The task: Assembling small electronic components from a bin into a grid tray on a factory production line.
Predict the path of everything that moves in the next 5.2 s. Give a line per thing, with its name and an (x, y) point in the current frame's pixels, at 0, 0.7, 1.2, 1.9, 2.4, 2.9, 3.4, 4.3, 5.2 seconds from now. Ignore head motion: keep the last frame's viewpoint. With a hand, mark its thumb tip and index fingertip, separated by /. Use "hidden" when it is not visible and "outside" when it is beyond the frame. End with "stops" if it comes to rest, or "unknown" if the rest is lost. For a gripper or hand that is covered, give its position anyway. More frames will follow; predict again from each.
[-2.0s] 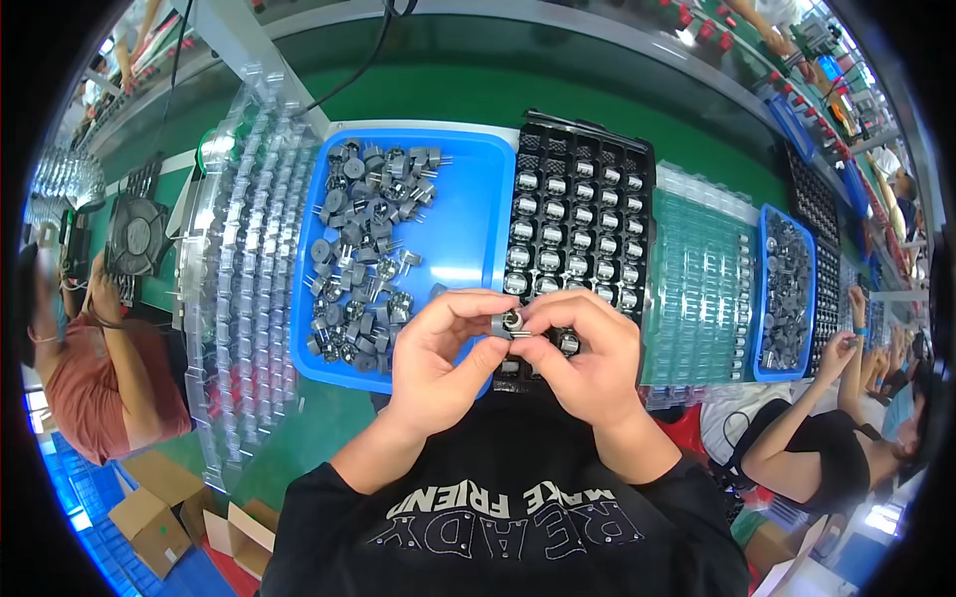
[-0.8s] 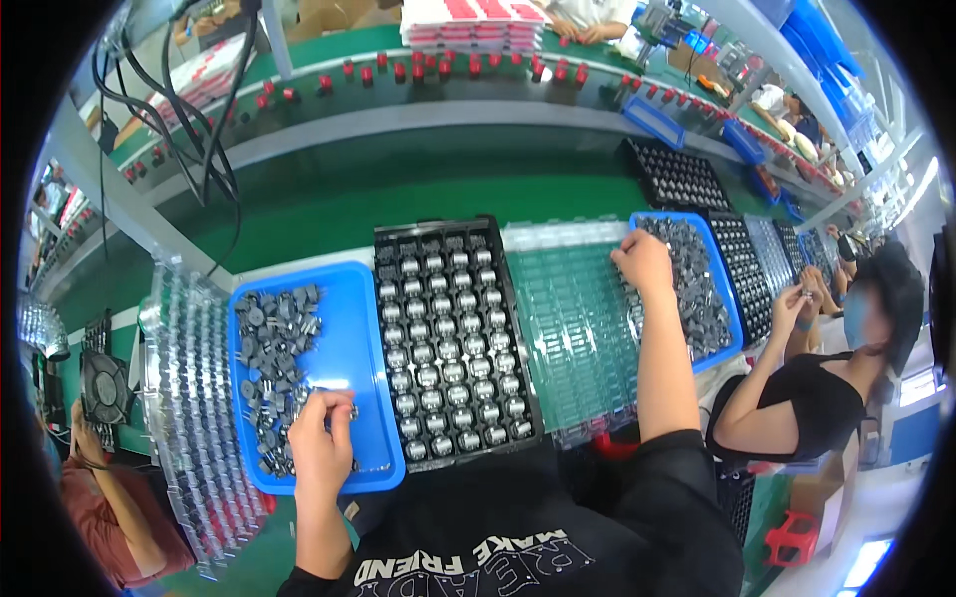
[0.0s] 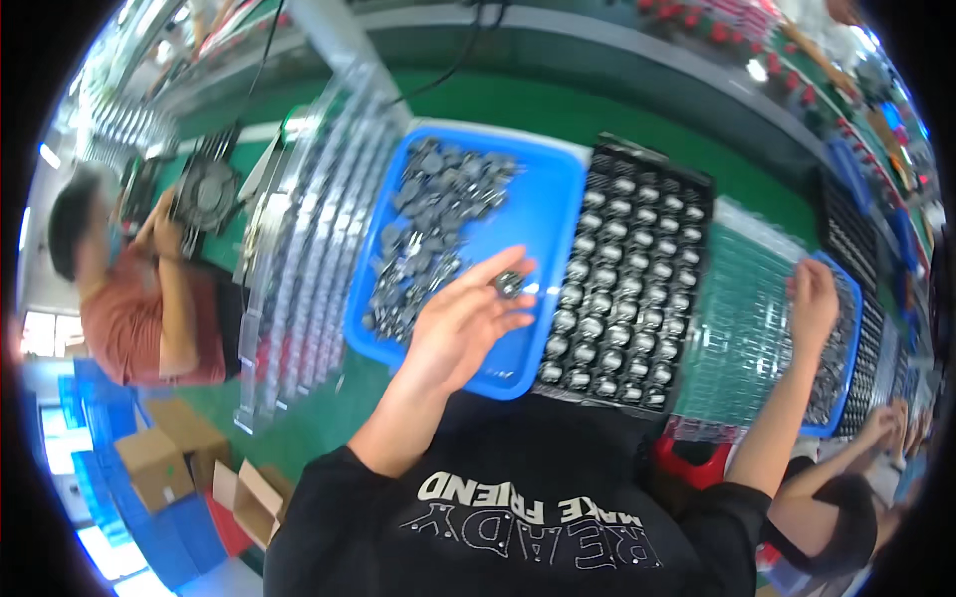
grey pinned component: (508, 284) (522, 336) (515, 347) (601, 176) hidden hidden hidden hidden hidden
small silver cylinder: hidden (549, 341) (528, 354) hidden hidden hidden hidden hidden hidden
grey pinned component: hidden hidden hidden hidden hidden hidden (465, 281) (559, 314) (542, 326)
small silver cylinder: hidden hidden hidden hidden hidden hidden hidden (628, 326) (553, 327)
left hand: (485, 282)/(509, 250) (492, 325)/(518, 304) (505, 351)/(510, 296) (511, 231)/(514, 196) (472, 210)/(471, 198) (485, 229)/(486, 219) (469, 284)/(477, 265) (550, 317)/(570, 287) (540, 345)/(552, 306)
right hand: (801, 268)/(798, 264) (538, 357)/(556, 323) (519, 372)/(532, 338) (610, 178)/(613, 175) (593, 185)/(594, 176) (767, 280)/(778, 281) (784, 292)/(783, 286) (623, 336)/(637, 308) (556, 342)/(571, 333)

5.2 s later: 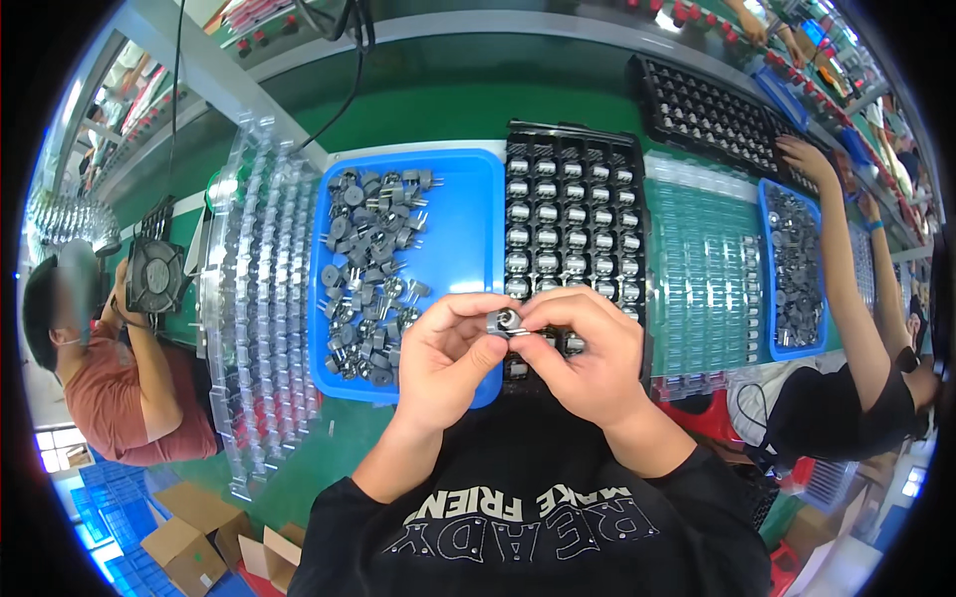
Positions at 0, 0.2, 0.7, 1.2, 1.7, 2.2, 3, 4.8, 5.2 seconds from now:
grey pinned component: (502, 322) (538, 246) (586, 192) (622, 152) stops
small silver cylinder: (512, 321) (545, 246) hidden hidden hidden hidden hidden hidden hidden
grey pinned component: hidden hidden hidden hidden (399, 230) (395, 252) (502, 317) (565, 338) (588, 235)
small silver cylinder: hidden hidden hidden hidden hidden (729, 232) (520, 322) (575, 334) hidden
left hand: (503, 342)/(507, 300) (498, 324)/(483, 262) unknown
right hand: (519, 336)/(531, 324) (559, 249)/(564, 244) (622, 154)/(621, 150) (747, 242)/(754, 241) (746, 241)/(746, 237) (735, 225)/(731, 221) (511, 346)/(523, 306) (583, 339)/(592, 337) (604, 151)/(607, 150)

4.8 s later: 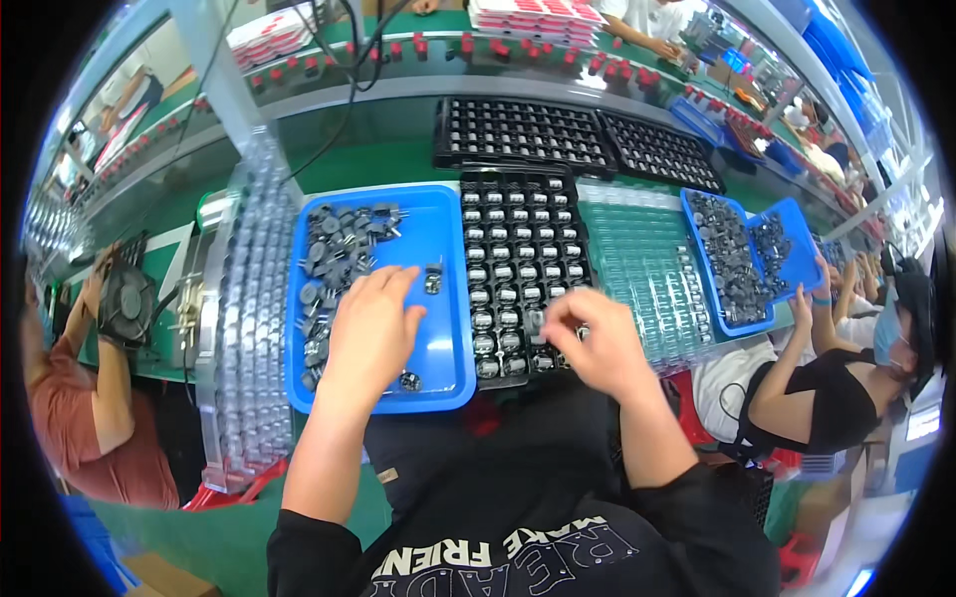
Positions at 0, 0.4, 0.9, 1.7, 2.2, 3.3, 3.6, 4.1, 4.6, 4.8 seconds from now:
grey pinned component: (535, 324) (540, 243) (542, 179) stops
grey pinned component: (433, 279) (447, 287) (412, 284) (379, 334) (371, 305) (512, 345) (514, 348) (527, 363) (536, 393) (516, 398)
small silver cylinder: hidden hidden hidden hidden (700, 346) (528, 348) (528, 352) (541, 365) (551, 394) (525, 391)
left hand: (422, 315)/(417, 273) (440, 298)/(441, 269) (406, 285)/(409, 268) (390, 332)/(381, 327) (363, 317)/(361, 295) (514, 363)/(512, 318) (517, 367)/(514, 326) (529, 383)/(523, 340) (539, 415)/(535, 367) (518, 407)/(518, 374)
right hand: (550, 328)/(558, 325) (547, 184)/(549, 182) (659, 298)/(668, 276) (692, 347)/(705, 347) (700, 357)/(701, 347) (518, 379)/(532, 332) (515, 382)/(531, 336) (531, 396)/(543, 345) (541, 423)/(553, 373) (529, 407)/(545, 390)

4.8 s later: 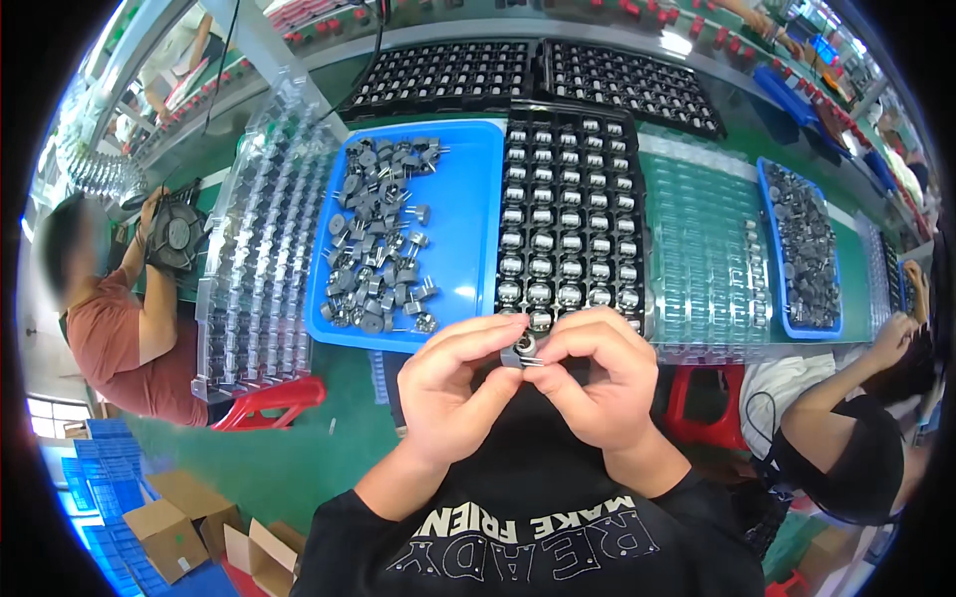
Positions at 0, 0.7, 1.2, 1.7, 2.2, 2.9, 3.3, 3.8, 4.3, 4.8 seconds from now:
grey pinned component: (515, 354) (563, 181) (577, 119) stops
grey pinned component: hidden hidden hidden (395, 247) (409, 249) (443, 260) (448, 263) (517, 264) (514, 285) (522, 299)
small silver cylinder: hidden hidden hidden hidden (762, 330) (761, 326) (760, 329) (653, 276) (540, 302) (537, 306)
left hand: (518, 364)/(520, 326) (451, 254)/(450, 222) (420, 231)/(428, 198) (377, 214)/(401, 217) (387, 233)/(410, 225) (431, 255)/(445, 236) (434, 261)/(448, 241) (501, 269)/(509, 239) (497, 293)/(493, 263) (519, 316)/(506, 274)
right hand: (529, 367)/(551, 351) (591, 122)/(592, 117) (701, 224)/(710, 204) (762, 333)/(771, 337) (757, 341)/(765, 331) (762, 332)/(765, 332) (763, 340)/(765, 331) (659, 283)/(659, 259) (521, 327)/(552, 281) (516, 329)/(548, 285)

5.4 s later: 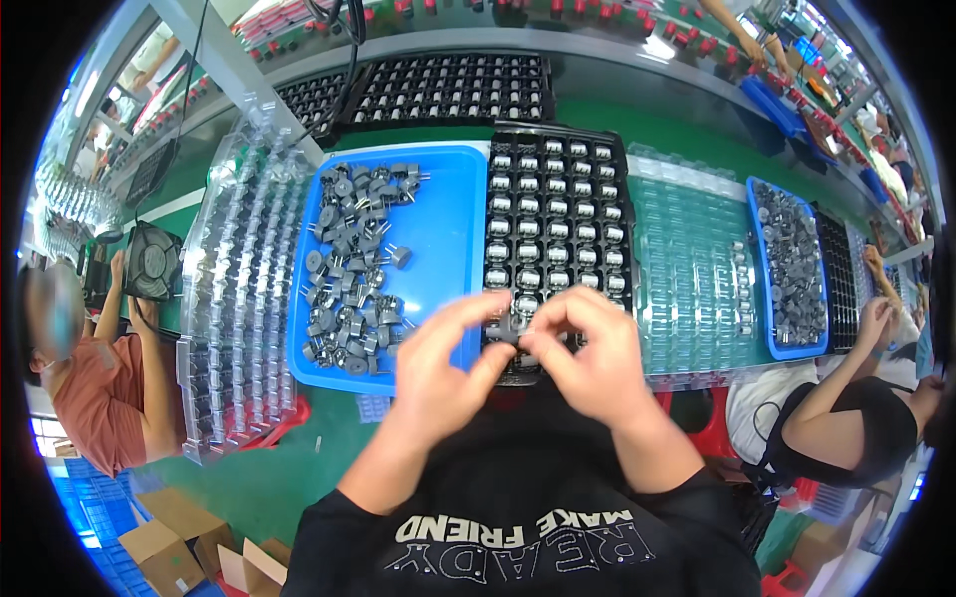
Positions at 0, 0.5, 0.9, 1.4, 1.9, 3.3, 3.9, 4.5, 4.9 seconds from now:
grey pinned component: (509, 327) (520, 246) (527, 192) (533, 139) (533, 139) (533, 139) (533, 139) hidden hidden
grey pinned component: hidden hidden (369, 275) (342, 312) (379, 307) (506, 347) (515, 354) (521, 149) (513, 140)
small silver cylinder: hidden hidden hidden hidden (742, 328) (532, 365) (533, 362) (529, 149) hidden
left hand: (489, 340)/(487, 300) (401, 264)/(404, 242) (391, 279)/(389, 261) (336, 313)/(338, 290) (371, 307)/(374, 287) (477, 363)/(473, 333) (510, 373)/(493, 340) (524, 419)/(529, 389) (551, 385)/(567, 392)
right hand: (533, 325)/(542, 321) (522, 127)/(523, 128) (538, 145)/(536, 135) (740, 328)/(755, 328) (744, 341)/(748, 329) (508, 391)/(541, 339) (516, 382)/(546, 337) (535, 148)/(541, 147) (516, 133)/(512, 133)

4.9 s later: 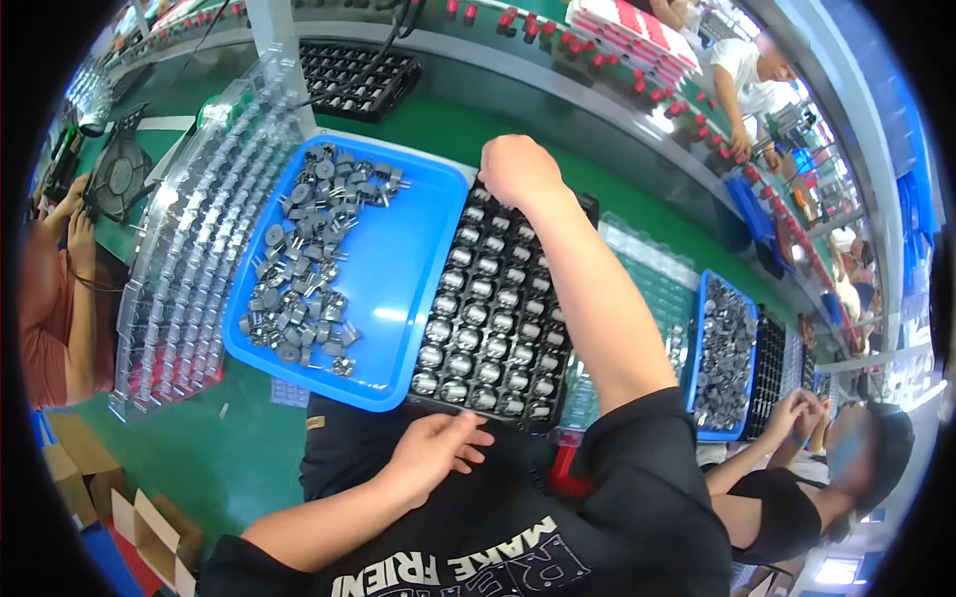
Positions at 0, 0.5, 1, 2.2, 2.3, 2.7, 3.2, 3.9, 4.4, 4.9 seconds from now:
black grid tray of assembled components: (500, 298) (500, 293) (544, 261) (548, 98) (553, 103) (586, 234) stops
left hand: (470, 415)/(482, 425) (473, 404)/(484, 422) (471, 362)/(472, 385) (531, 102)/(507, 98) (554, 113)/(531, 115) (605, 129)/(603, 123) (605, 89)/(610, 87) (545, 146)/(569, 126) (625, 296)/(629, 274) (596, 535)/(618, 496)
right hand: (503, 170)/(500, 168) (563, 186)/(560, 172) (630, 155)/(630, 147) (594, 211)/(611, 201) (540, 328)/(552, 298) (506, 573)/(503, 573) outside outside outside outside

